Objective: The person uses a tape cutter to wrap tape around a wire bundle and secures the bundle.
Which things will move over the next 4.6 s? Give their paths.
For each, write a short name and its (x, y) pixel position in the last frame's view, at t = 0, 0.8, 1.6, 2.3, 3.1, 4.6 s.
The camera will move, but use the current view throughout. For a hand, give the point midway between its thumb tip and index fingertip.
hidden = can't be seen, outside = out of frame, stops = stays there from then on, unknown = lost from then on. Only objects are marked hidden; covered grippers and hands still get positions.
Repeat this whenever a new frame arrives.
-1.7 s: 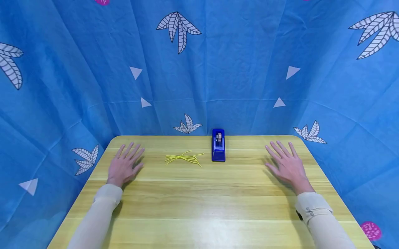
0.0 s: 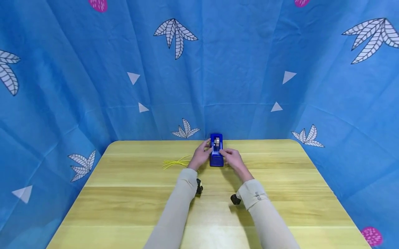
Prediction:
right hand: (222, 150) (220, 151) (218, 148) (218, 150) (219, 156) (219, 164)

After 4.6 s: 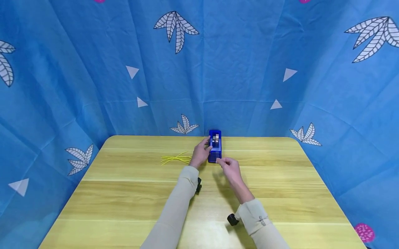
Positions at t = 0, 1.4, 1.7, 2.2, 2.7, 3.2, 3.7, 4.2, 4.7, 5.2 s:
strip of clear tape: (217, 151) (217, 159) (217, 161) (217, 164) (217, 168) (217, 171) stops
right hand: (218, 160) (218, 172) (217, 176) (216, 180) (217, 185) (218, 188) stops

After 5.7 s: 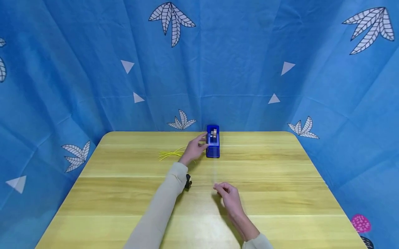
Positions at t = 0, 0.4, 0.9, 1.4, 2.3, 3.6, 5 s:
left hand: (208, 138) (190, 140) (173, 144) (170, 150) (168, 153) stops

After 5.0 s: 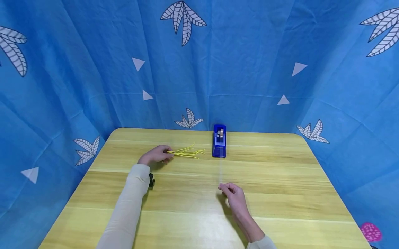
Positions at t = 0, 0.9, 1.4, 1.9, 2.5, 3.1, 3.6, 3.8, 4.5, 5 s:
yellow wire bundle: (180, 153) (184, 157) (194, 158) (206, 163) (219, 170) (223, 174) (223, 176) (224, 178) (223, 181) (225, 182)
left hand: (175, 154) (178, 153) (186, 154) (198, 158) (210, 166) (212, 170) (212, 172) (213, 174) (213, 179) (213, 182)

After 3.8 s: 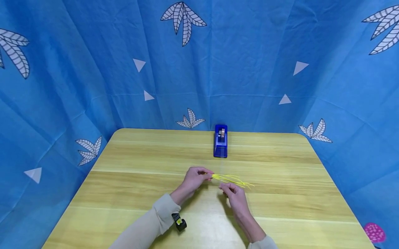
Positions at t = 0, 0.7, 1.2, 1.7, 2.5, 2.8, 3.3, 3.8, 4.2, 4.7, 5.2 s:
right hand: (221, 185) (221, 186) (221, 185) (222, 186) (221, 185) (222, 186) (222, 185) (222, 183) (223, 182) (228, 180) (254, 169)

